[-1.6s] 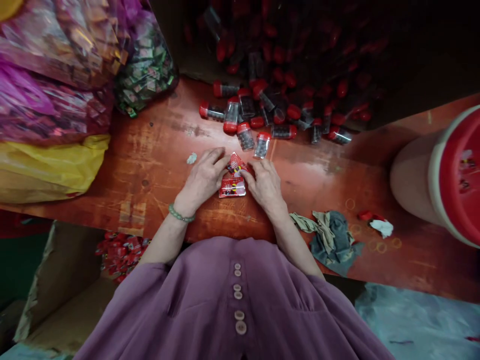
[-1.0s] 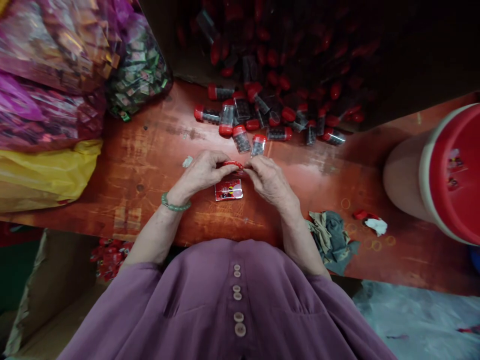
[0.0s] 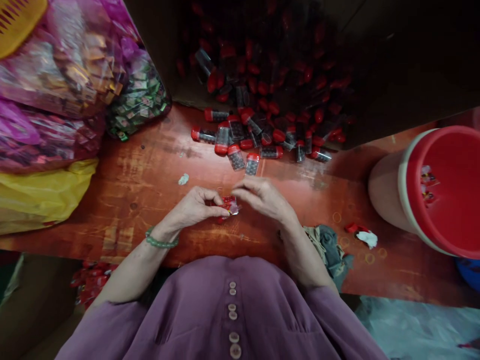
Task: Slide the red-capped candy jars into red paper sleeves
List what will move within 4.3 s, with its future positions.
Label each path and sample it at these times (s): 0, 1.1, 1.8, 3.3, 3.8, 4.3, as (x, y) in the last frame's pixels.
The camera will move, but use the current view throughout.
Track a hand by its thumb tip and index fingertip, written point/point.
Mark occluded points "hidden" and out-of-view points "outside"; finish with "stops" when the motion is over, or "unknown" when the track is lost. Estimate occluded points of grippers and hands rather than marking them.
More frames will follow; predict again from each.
red-capped candy jar: (236, 157) (255, 225) (246, 223) (224, 209) (218, 213) (115, 283)
red printed sleeve: (226, 203) (225, 212) (225, 216) (204, 199) (208, 210) (111, 283)
left hand: (232, 212)/(223, 215) (221, 222)/(221, 220) (232, 226)/(235, 214) (223, 210)/(222, 206) (221, 216)/(225, 208) (140, 284)/(137, 282)
right hand: (231, 191)/(230, 195) (256, 224)/(240, 204) (247, 220)/(234, 213) (224, 220)/(225, 206) (215, 227)/(221, 212) (216, 229)/(216, 213)

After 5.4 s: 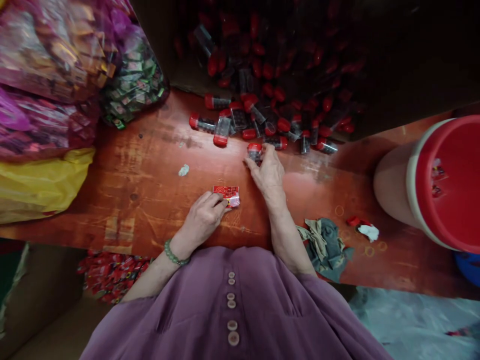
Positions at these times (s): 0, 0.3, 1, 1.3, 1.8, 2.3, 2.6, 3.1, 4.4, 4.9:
red-capped candy jar: (255, 153) (250, 164) (257, 184) (261, 195) (254, 216) (250, 213) (247, 213) (245, 209) (231, 193) (232, 194)
red printed sleeve: (227, 196) (227, 197) (231, 199) (232, 200) (231, 210) (232, 211) (230, 210) (230, 204) (216, 173) (215, 172)
left hand: (230, 208)/(229, 205) (225, 205)/(227, 206) (225, 200)/(226, 202) (224, 202)/(225, 199) (226, 213)/(234, 209) (233, 222)/(239, 206) (235, 215)/(241, 211) (234, 219)/(227, 190) (228, 189)/(231, 189) (220, 181)/(224, 186)
right hand: (244, 155)/(259, 145) (246, 164)/(249, 152) (243, 199)/(232, 188) (259, 201)/(253, 183) (254, 213)/(244, 199) (249, 209)/(237, 205) (246, 210)/(236, 206) (244, 206)/(235, 198) (227, 202)/(230, 192) (224, 200)/(228, 186)

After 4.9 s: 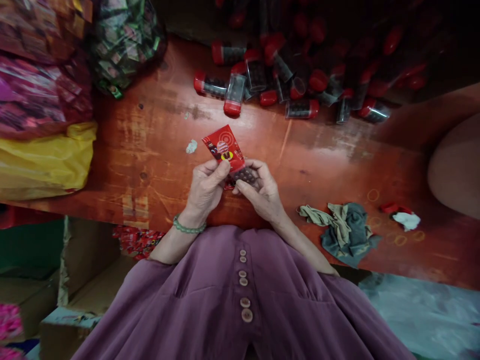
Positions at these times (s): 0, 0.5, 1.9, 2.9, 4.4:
red-capped candy jar: (246, 175) (240, 175) (240, 161) (246, 165) (238, 182)
red printed sleeve: (224, 148) (197, 145) (212, 154) (215, 152) (211, 167)
left hand: (232, 160)/(236, 165) (205, 136)/(216, 145) (225, 143)/(226, 156) (235, 154)/(236, 156) (220, 182)/(226, 177)
right hand: (237, 182)/(242, 165) (239, 180)/(238, 163) (235, 167)/(229, 164) (235, 172)/(233, 149) (233, 190)/(234, 169)

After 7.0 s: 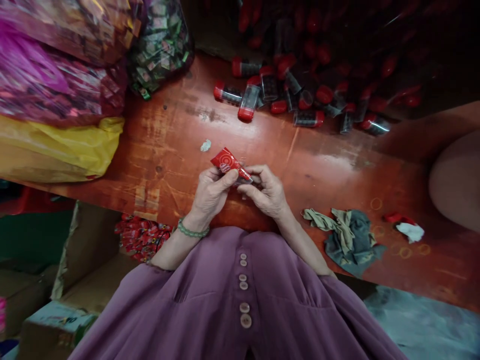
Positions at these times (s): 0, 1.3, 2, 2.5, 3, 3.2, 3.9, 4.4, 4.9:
red-capped candy jar: (240, 173) (141, 224) hidden hidden hidden hidden hidden hidden hidden
red-capped candy jar: (249, 99) (249, 99) (249, 99) (247, 104) (267, 136) (282, 155) (275, 177) (278, 179) (273, 184)
red printed sleeve: (229, 165) (137, 224) hidden hidden hidden hidden hidden hidden hidden
red printed sleeve: (239, 187) (239, 187) (254, 172) (243, 166) (247, 174) (251, 176) (258, 177) stops
left hand: (242, 170)/(239, 167) (160, 227)/(152, 225) (247, 188)/(255, 176) (239, 183)/(253, 175) (245, 179)/(247, 182) (247, 180)/(250, 177) (250, 178)/(250, 183) stops
right hand: (235, 187)/(240, 175) (251, 188)/(249, 177) (252, 186)/(248, 183) (250, 104)/(239, 97) (264, 135)/(263, 137) (274, 160)/(276, 141) (269, 180)/(267, 166) (278, 179)/(271, 164) (271, 183)/(265, 172)

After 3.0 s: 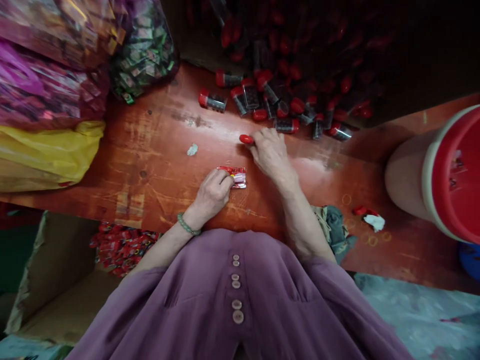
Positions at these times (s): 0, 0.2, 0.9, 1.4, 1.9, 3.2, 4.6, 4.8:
red-capped candy jar: (251, 141) (264, 158) (260, 178) (262, 180) (258, 184) (257, 203) (218, 192) (218, 192)
red printed sleeve: (233, 176) (236, 177) (238, 177) (239, 176) (238, 176) hidden (197, 177) (200, 182)
left hand: (231, 181)/(233, 185) (233, 182)/(236, 180) (237, 180)/(236, 185) (238, 180)/(238, 180) (237, 181)/(237, 182) (244, 205)/(254, 200) (209, 187)/(212, 186) (213, 197)/(218, 196)
right hand: (247, 140)/(247, 142) (258, 162)/(258, 145) (254, 181)/(251, 168) (262, 180)/(255, 167) (256, 184)/(250, 174) (252, 193)/(242, 192) (215, 198)/(212, 174) (215, 198)/(216, 176)

